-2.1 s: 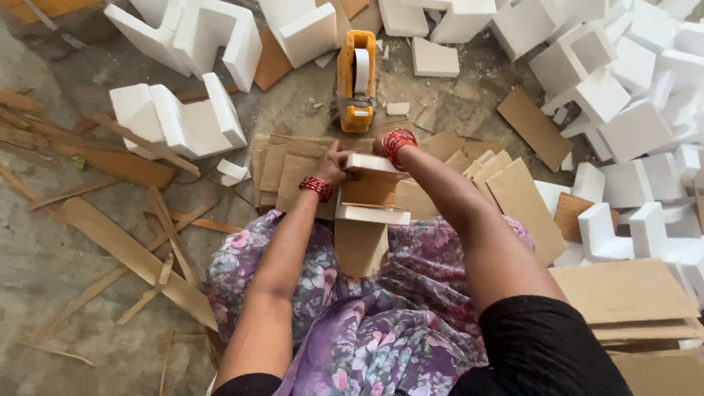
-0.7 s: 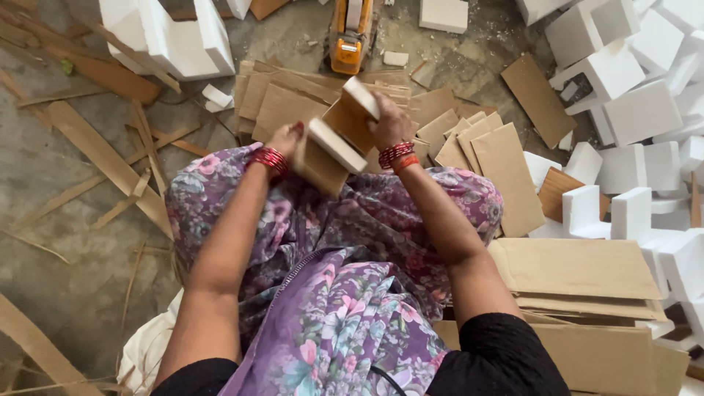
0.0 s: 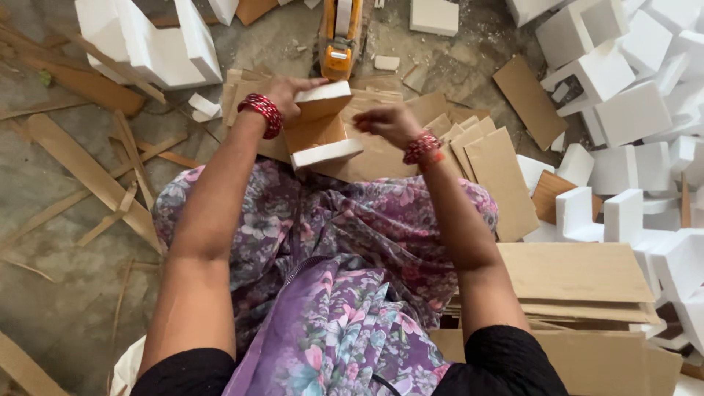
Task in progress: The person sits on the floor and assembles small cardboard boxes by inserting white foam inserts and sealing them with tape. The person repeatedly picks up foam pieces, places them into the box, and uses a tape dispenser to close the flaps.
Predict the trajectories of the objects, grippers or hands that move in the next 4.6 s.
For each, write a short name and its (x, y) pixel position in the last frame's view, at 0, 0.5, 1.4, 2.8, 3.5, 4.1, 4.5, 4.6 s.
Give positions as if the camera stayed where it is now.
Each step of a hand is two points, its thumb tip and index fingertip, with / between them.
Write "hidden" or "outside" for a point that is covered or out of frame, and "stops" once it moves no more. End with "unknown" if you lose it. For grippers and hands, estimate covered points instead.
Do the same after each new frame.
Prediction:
cardboard-covered U-shaped foam piece: (321, 125) (335, 135) stops
left hand: (294, 111)/(326, 81) (314, 109)/(318, 87) (306, 116)/(319, 92) (311, 105)/(311, 85) (306, 120)/(293, 105) (312, 116)/(301, 103) (323, 119)/(300, 103) (325, 121)/(300, 103)
right hand: (365, 123)/(358, 116) (331, 129)/(323, 121) (359, 107)/(372, 113) (333, 116)/(336, 95) (333, 117)/(332, 98) (333, 112)/(331, 97) (344, 122)/(353, 59) (343, 123)/(351, 72)

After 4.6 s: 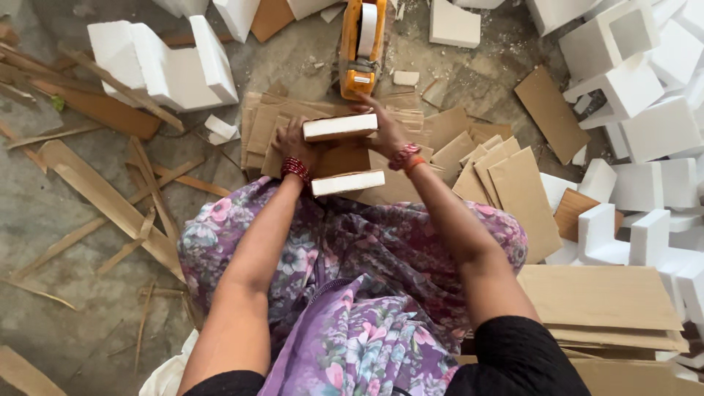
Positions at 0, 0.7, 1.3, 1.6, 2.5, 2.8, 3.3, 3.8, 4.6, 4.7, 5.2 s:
left hand: (336, 142)/(312, 125) (331, 130)/(340, 111) (340, 129)/(351, 111) (334, 127)/(351, 109) (330, 126)/(350, 111) (323, 132)/(346, 118) (326, 130)/(348, 115) (328, 128)/(356, 114) (320, 134)/(339, 120) (323, 134)/(338, 119) (339, 128)/(341, 105)
right hand: (355, 144)/(363, 96) (361, 143)/(354, 120) (381, 79)/(382, 91) (377, 142)/(375, 144) (366, 136)/(376, 130) (385, 94)/(378, 93) (367, 79)/(363, 85) (357, 100)/(358, 103) (372, 144)/(368, 108) (358, 145)/(364, 112) (388, 118)/(380, 96)

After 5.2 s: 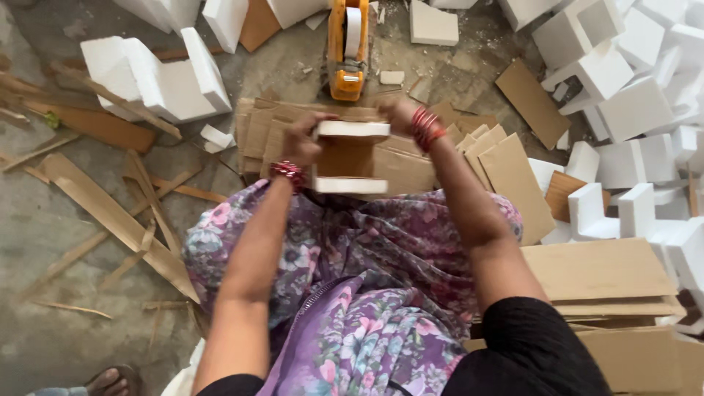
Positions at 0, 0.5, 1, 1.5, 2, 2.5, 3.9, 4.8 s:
cardboard-covered U-shaped foam piece: (351, 157) (366, 150) (371, 148) (372, 152) (367, 149) (370, 161) (365, 178) (376, 151)
left hand: (334, 137)/(334, 115) (357, 133)/(354, 110) (356, 128)/(357, 108) (346, 131)/(357, 112) (351, 133)/(352, 111) (356, 146)/(354, 126) (348, 149)/(340, 131) (352, 149)/(345, 142)
right hand: (382, 123)/(372, 102) (357, 59)/(360, 73) (368, 137)/(365, 142) (362, 155)/(357, 154) (352, 147)/(343, 131) (350, 72)/(346, 86) (338, 141)/(345, 137) (383, 141)/(384, 118)

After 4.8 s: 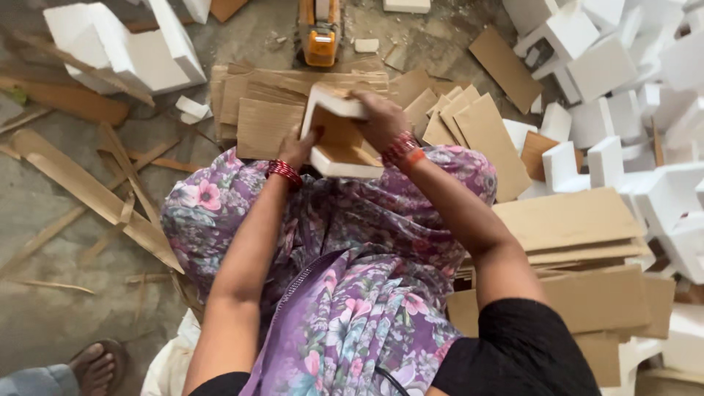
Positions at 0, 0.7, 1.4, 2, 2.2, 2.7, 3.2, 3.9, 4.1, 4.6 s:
cardboard-covered U-shaped foam piece: (343, 132) (324, 107) (324, 106) (327, 110) (324, 111) (321, 126) (321, 119) (322, 132) (320, 128) (320, 125)
left hand: (320, 132)/(313, 126) (302, 91)/(302, 73) (303, 89)/(306, 73) (305, 94)/(310, 75) (304, 95)/(309, 76) (299, 110)/(306, 89) (300, 103)/(302, 84) (306, 112)/(307, 109) (304, 114)/(304, 111) (298, 110)/(299, 106)
right hand: (348, 120)/(347, 95) (320, 34)/(324, 44) (332, 117)/(332, 104) (316, 116)/(313, 109) (319, 107)/(306, 105) (341, 59)/(340, 57) (311, 57)/(310, 62) (309, 63)/(311, 64) (315, 56)/(319, 62) (314, 59)/(316, 67)

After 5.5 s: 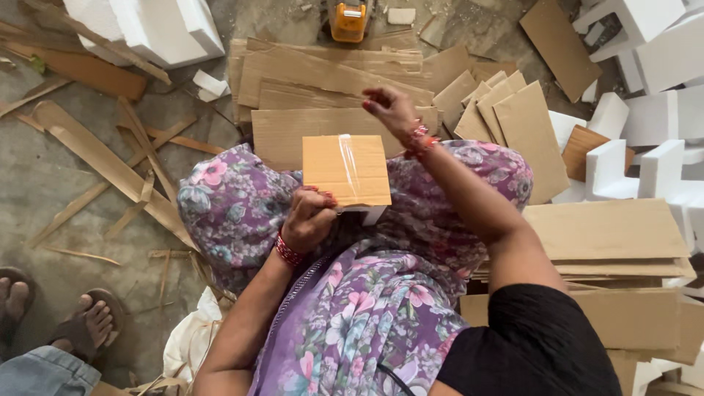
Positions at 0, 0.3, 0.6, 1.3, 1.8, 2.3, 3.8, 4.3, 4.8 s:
cardboard-covered U-shaped foam piece: (345, 174) (344, 171) (346, 176) (350, 174) (349, 168) (366, 174) hidden hidden hidden
white U-shaped foam insert: (632, 20) (632, 20) (632, 20) (632, 20) (632, 20) (632, 20) outside (463, 96) (389, 83)
long tan cardboard strip: (341, 134) (341, 134) (341, 134) (341, 134) (341, 134) (341, 134) (341, 134) (327, 122) (315, 99)
left hand: (334, 212)/(332, 217) (340, 212)/(338, 214) (342, 214)/(340, 216) (345, 210)/(345, 211) (344, 198)/(345, 195) (348, 170)/(352, 163) (286, 106)/(248, 82) (251, 102)/(229, 94) (231, 99)/(215, 91)
right hand: (365, 105)/(364, 95) (343, 163)/(348, 104) (332, 143)/(337, 137) (370, 199)/(356, 133) (335, 120)/(343, 87) (355, 158)/(343, 135) outside (488, 34)/(487, 24) (358, 89)/(381, 35)

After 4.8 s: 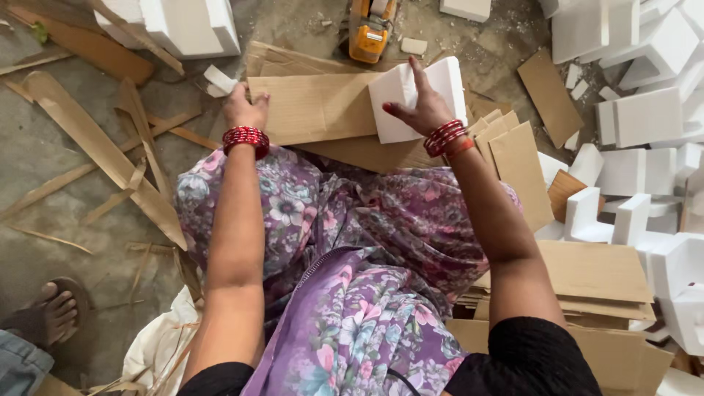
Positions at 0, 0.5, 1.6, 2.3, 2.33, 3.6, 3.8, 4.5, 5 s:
white U-shaped foam insert: (418, 101) (367, 96) (362, 106) (380, 114) (382, 115) (397, 107) (399, 103) (393, 106) (354, 131)
long tan cardboard strip: (339, 106) (350, 110) (358, 112) (347, 159) (351, 159) (357, 162) (356, 160) (355, 163) hidden
orange-brown cardboard sheet: hidden hidden hidden hidden hidden hidden (536, 179) (564, 104) (374, 122)
fanned stack of short cardboard sheets: (509, 168) (509, 168) (509, 168) (509, 168) (509, 168) (526, 162) (526, 158) (540, 132) (540, 132)
left hand: (265, 95)/(250, 85) (286, 111)/(271, 79) (332, 105)/(308, 60) (335, 147)/(349, 102) (340, 150)/(358, 100) (348, 163)/(374, 92) (350, 165)/(375, 96) (348, 164)/(373, 95) (345, 163)/(356, 110)
right hand: (390, 102)/(417, 57) (325, 95)/(344, 70) (411, 110)/(417, 108) (398, 104)/(371, 74) (394, 101)/(367, 73) (523, 188)/(548, 143) (539, 183)/(546, 153) (603, 95)/(603, 83) (395, 116)/(400, 91)

